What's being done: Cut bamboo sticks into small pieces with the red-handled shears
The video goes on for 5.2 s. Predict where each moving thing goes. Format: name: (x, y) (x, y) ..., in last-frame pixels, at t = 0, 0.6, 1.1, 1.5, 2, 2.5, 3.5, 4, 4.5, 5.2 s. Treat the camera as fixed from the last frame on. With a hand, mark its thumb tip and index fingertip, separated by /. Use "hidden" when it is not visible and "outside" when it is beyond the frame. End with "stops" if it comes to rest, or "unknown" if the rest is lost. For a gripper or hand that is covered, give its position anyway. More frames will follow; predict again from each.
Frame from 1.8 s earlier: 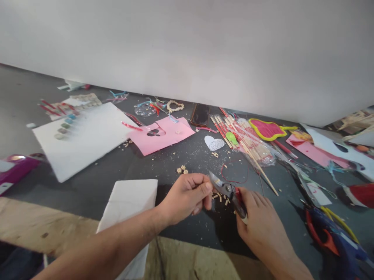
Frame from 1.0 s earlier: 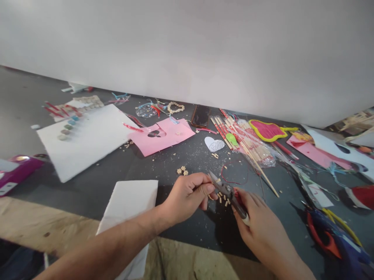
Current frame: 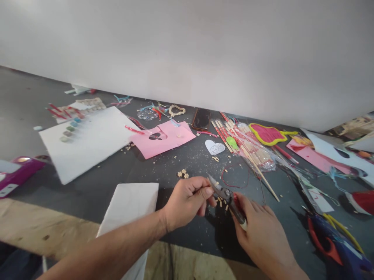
right hand: (237, 210)/(233, 196) (238, 205)/(235, 182) (239, 205)/(237, 183) (238, 205)/(236, 182) (238, 206)/(236, 183) (237, 210)/(233, 194) (236, 211)/(232, 192) (233, 215)/(230, 198) (236, 208)/(234, 189) (236, 212)/(231, 192)

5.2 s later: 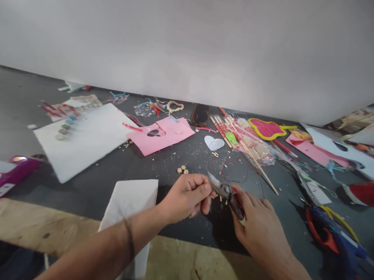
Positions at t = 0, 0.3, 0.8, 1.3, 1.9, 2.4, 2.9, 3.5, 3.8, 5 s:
red-handled shears: (230, 195) (232, 193) (231, 199) (231, 191) (229, 196) (230, 198) (230, 192) (230, 193) (228, 201) (250, 172)
short bamboo stick: (211, 182) (211, 182) (212, 184) (210, 182) (211, 183) (212, 184) (211, 183) hidden hidden (204, 171)
left hand: (217, 183)/(213, 196) (217, 184)/(214, 195) (213, 186)/(213, 198) (214, 183)/(212, 194) (217, 183)/(212, 194) (213, 187)/(211, 199) (214, 184)/(216, 193) (217, 187)/(216, 198) (218, 184)/(215, 197) (208, 172)/(211, 171)
right hand: (236, 207)/(231, 187) (237, 204)/(233, 187) (236, 209)/(231, 193) (236, 200)/(237, 179) (236, 207)/(232, 189) (235, 211)/(231, 194) (237, 202)/(235, 183) (237, 205)/(233, 185) (236, 209)/(232, 194) (230, 136)/(229, 133)

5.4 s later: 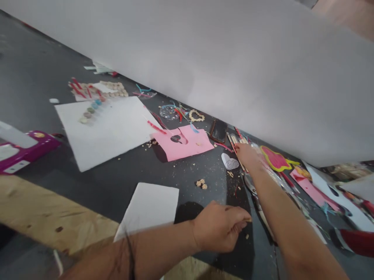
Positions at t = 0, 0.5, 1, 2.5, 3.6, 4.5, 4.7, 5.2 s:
short bamboo stick: (246, 219) (225, 186) (243, 216) (245, 219) (243, 221) (242, 218) (241, 218) (244, 220)
left hand: (240, 225)/(251, 224) (232, 189)/(232, 189) (251, 220)/(245, 223) (252, 222)/(246, 226) (250, 225)/(244, 229) (247, 221)/(242, 226) (245, 222)/(241, 227) (249, 223)/(243, 228)
right hand: (233, 149)/(234, 146) (245, 162)/(244, 163) (251, 219)/(245, 215) (250, 221)/(244, 219) (249, 218)/(245, 225) (246, 216)/(241, 221) (245, 217)/(240, 222) (250, 217)/(243, 225)

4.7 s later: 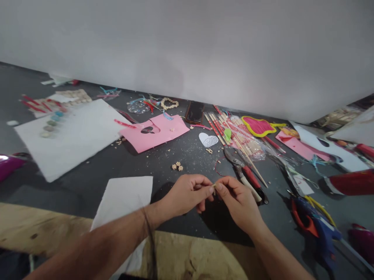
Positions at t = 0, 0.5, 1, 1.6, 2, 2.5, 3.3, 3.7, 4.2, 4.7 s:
red-handled shears: (243, 169) (243, 169) (243, 169) (243, 169) (243, 169) (243, 169) (243, 169) (244, 171) (272, 170) (232, 175)
short bamboo stick: (213, 186) (214, 186) (214, 188) (212, 187) (212, 186) (213, 186) (207, 172) (207, 174) (208, 174) (198, 159)
left hand: (215, 188)/(214, 194) (217, 187)/(215, 195) (218, 192)/(215, 193) (214, 189)/(211, 192) (213, 189)/(211, 192) (212, 189)/(211, 193) (208, 173)/(207, 178) (209, 175)/(208, 179) (210, 175)/(209, 179) (200, 161)/(200, 163)
right hand: (216, 184)/(215, 190) (218, 182)/(216, 192) (218, 182)/(219, 194) (217, 182)/(219, 194) (216, 182)/(218, 193) (217, 182)/(218, 192) (243, 178)/(238, 171) (247, 187)/(249, 185) (273, 181)/(268, 183) (243, 194)/(229, 175)

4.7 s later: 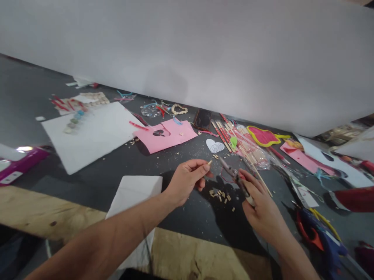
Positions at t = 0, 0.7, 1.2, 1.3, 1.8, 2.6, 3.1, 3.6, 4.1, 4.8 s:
red-handled shears: (239, 180) (234, 184) (234, 186) (234, 187) (232, 190) (232, 189) (232, 191) (233, 187) stops
short bamboo stick: (209, 163) (211, 171) (212, 174) (212, 174) (213, 179) stops
left hand: (211, 165)/(210, 167) (215, 172)/(214, 177) (216, 175)/(215, 181) (216, 175)/(215, 182) (217, 180)/(216, 187) (216, 180)/(216, 188) (217, 182)/(215, 191) (217, 179)/(214, 181) (216, 180)/(215, 186) (218, 179)/(216, 183)
right hand: (248, 200)/(236, 181) (247, 206)/(233, 188) (244, 204)/(235, 187) (240, 201)/(240, 180) (237, 201)/(237, 189) (239, 199)/(235, 180) (239, 203)/(233, 189) (241, 198)/(237, 181) (240, 197)/(237, 179) (240, 200)/(235, 186)

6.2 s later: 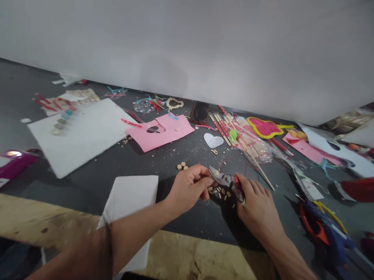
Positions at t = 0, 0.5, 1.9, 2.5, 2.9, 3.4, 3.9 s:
left hand: (213, 179)/(213, 180) (214, 178)/(212, 185) (213, 179)/(213, 187) (213, 177)/(214, 187) (216, 180)/(214, 191) (215, 180)/(214, 179) (214, 180)/(214, 188)

